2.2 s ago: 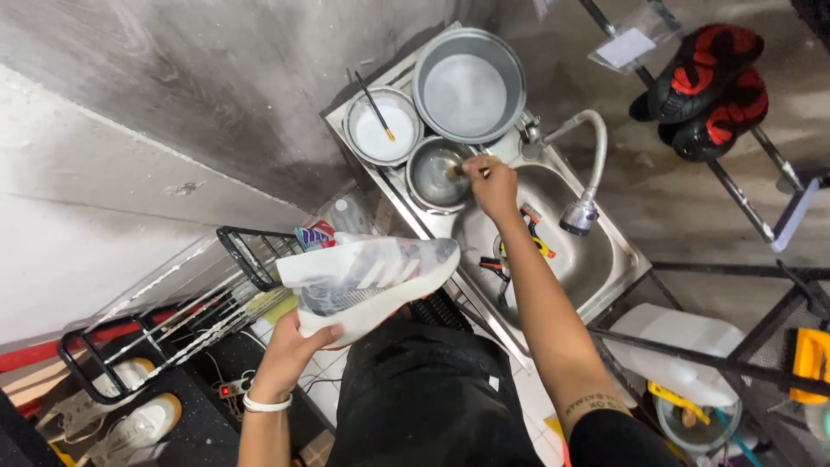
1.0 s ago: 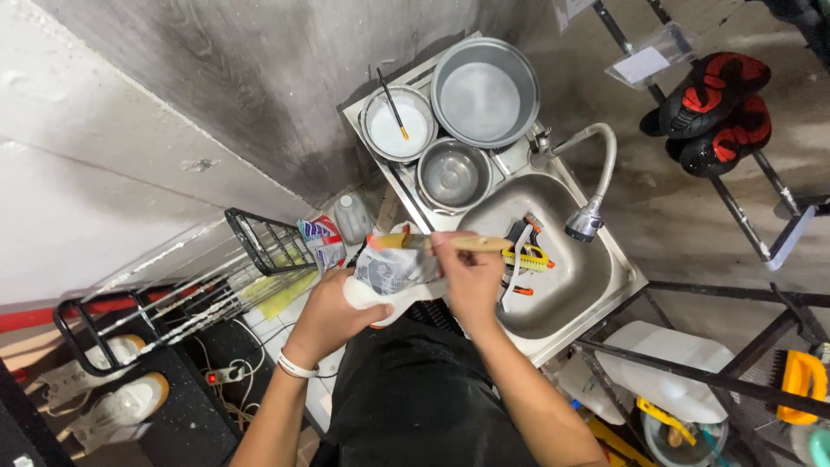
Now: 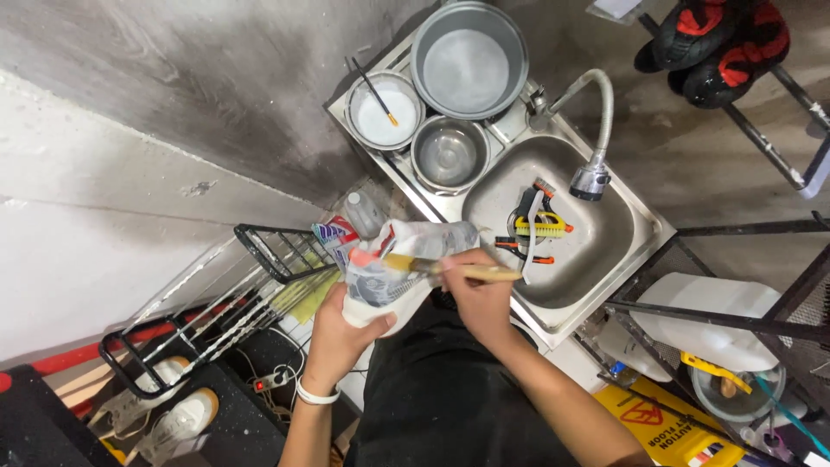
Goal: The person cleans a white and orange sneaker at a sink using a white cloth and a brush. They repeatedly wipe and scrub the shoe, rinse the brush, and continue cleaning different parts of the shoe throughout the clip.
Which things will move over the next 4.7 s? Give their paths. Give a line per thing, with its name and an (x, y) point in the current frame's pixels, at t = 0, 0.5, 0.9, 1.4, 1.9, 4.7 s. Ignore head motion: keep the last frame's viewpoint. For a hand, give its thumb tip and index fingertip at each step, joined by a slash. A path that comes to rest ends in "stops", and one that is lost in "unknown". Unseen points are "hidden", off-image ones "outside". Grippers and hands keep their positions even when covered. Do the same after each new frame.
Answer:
white and orange sneaker: (402, 269) (406, 270) (423, 288) (491, 318) (586, 325) hidden
wooden-handled paintbrush: (451, 269) (462, 269) (496, 269) (588, 306) (786, 436) hidden
left hand: (400, 315)/(369, 288) (399, 328)/(369, 286) (404, 341)/(386, 306) (474, 369)/(450, 339) (568, 375)/(551, 338) outside
right hand: (445, 254)/(445, 264) (455, 260)/(452, 265) (503, 270)/(496, 272) (619, 310)/(609, 314) (828, 460)/(829, 444) unknown

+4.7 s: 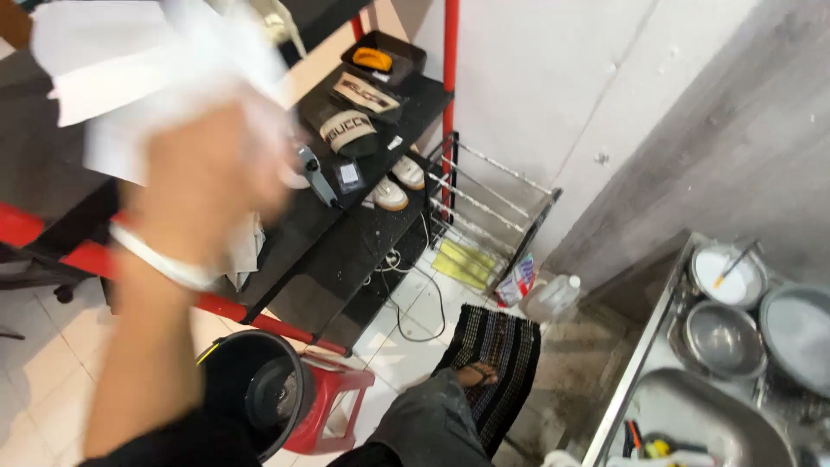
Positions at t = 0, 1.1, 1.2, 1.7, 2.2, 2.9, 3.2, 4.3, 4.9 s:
white and orange sneaker: hidden outside outside outside outside outside outside (627, 353) (640, 251)
wooden-handled paintbrush: hidden outside outside outside outside outside outside outside (740, 329)
white tissue sheet: (231, 71) outside outside (649, 422) (625, 426) (618, 460) outside (585, 358) (613, 269)
left hand: (274, 129)/(247, 113) (556, 459)/(567, 411) outside/(577, 454) (621, 381)/(627, 382) (598, 420)/(605, 421) (573, 444)/(576, 454) (580, 427)/(567, 453) (568, 330)/(567, 338) (596, 242)/(587, 246)

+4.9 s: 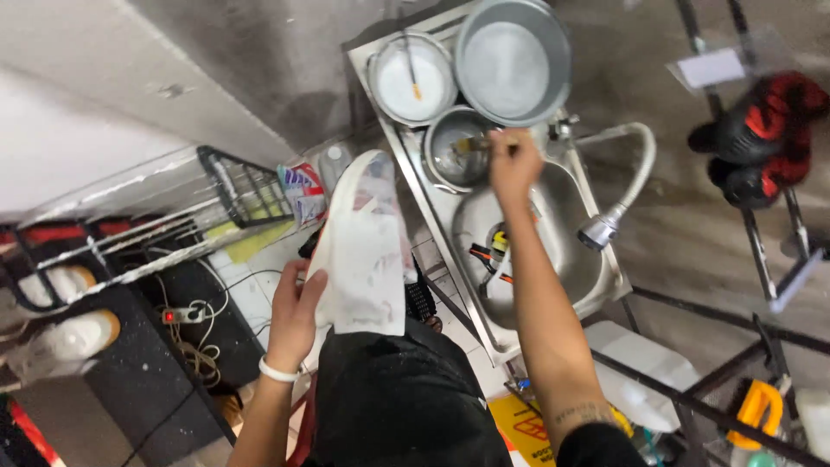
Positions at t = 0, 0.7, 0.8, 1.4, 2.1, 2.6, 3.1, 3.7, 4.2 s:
white and orange sneaker: (362, 240) (358, 242) (357, 240) (346, 243) (342, 235) (364, 242) (354, 249) (358, 238) (384, 269)
wooden-handled paintbrush: (482, 145) (418, 204) (377, 232) (416, 222) (478, 156) (450, 196) (465, 155) (423, 258) (463, 347)
white tissue sheet: (363, 270) (362, 277) (362, 282) (349, 278) (343, 263) (358, 273) (351, 276) (371, 246) (396, 255)
left hand: (320, 275)/(320, 271) (316, 260)/(308, 261) (313, 261)/(306, 263) (289, 266)/(293, 267) (283, 263)/(287, 261) (299, 266)/(303, 260) (293, 275)/(295, 270) (337, 253)/(332, 261) (357, 263)/(388, 273)
right hand: (497, 136)/(503, 139) (407, 189)/(412, 186) (378, 214)/(387, 212) (426, 200)/(425, 198) (495, 148)/(496, 153) (470, 177)/(471, 180) (479, 150)/(477, 154) (437, 276)/(435, 276) (468, 365)/(467, 368)

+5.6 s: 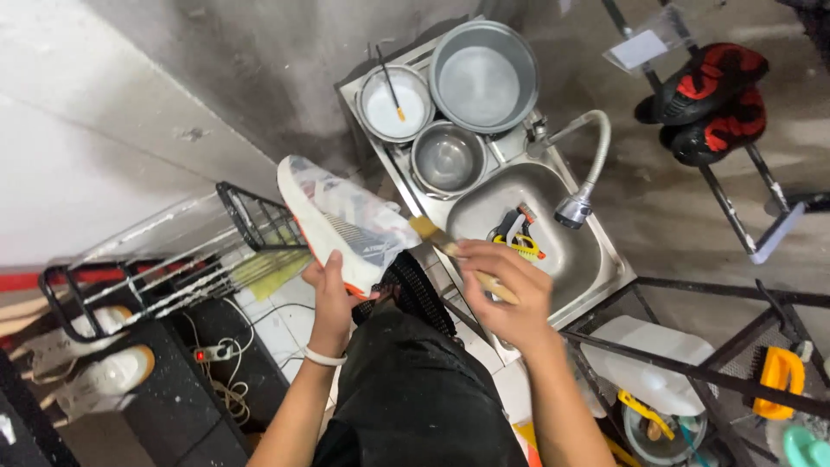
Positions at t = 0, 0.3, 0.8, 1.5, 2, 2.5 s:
white and orange sneaker: (342, 227) (342, 230) (347, 225) (338, 211) (336, 210) (339, 231)
wooden-handled paintbrush: (463, 258) (442, 289) (472, 250) (433, 256) (458, 278) (466, 295)
white tissue sheet: (362, 228) (357, 224) (363, 227) (354, 224) (344, 224) (336, 238)
left hand: (334, 250)/(331, 260) (322, 252)/(342, 261) (332, 264)/(346, 260) (324, 275)/(327, 257) (319, 266)/(334, 233) (308, 272)/(348, 254)
right hand: (461, 269)/(456, 273) (448, 305)/(444, 306) (477, 264)/(477, 263) (441, 262)/(439, 256) (469, 291)/(473, 286) (476, 310)/(476, 305)

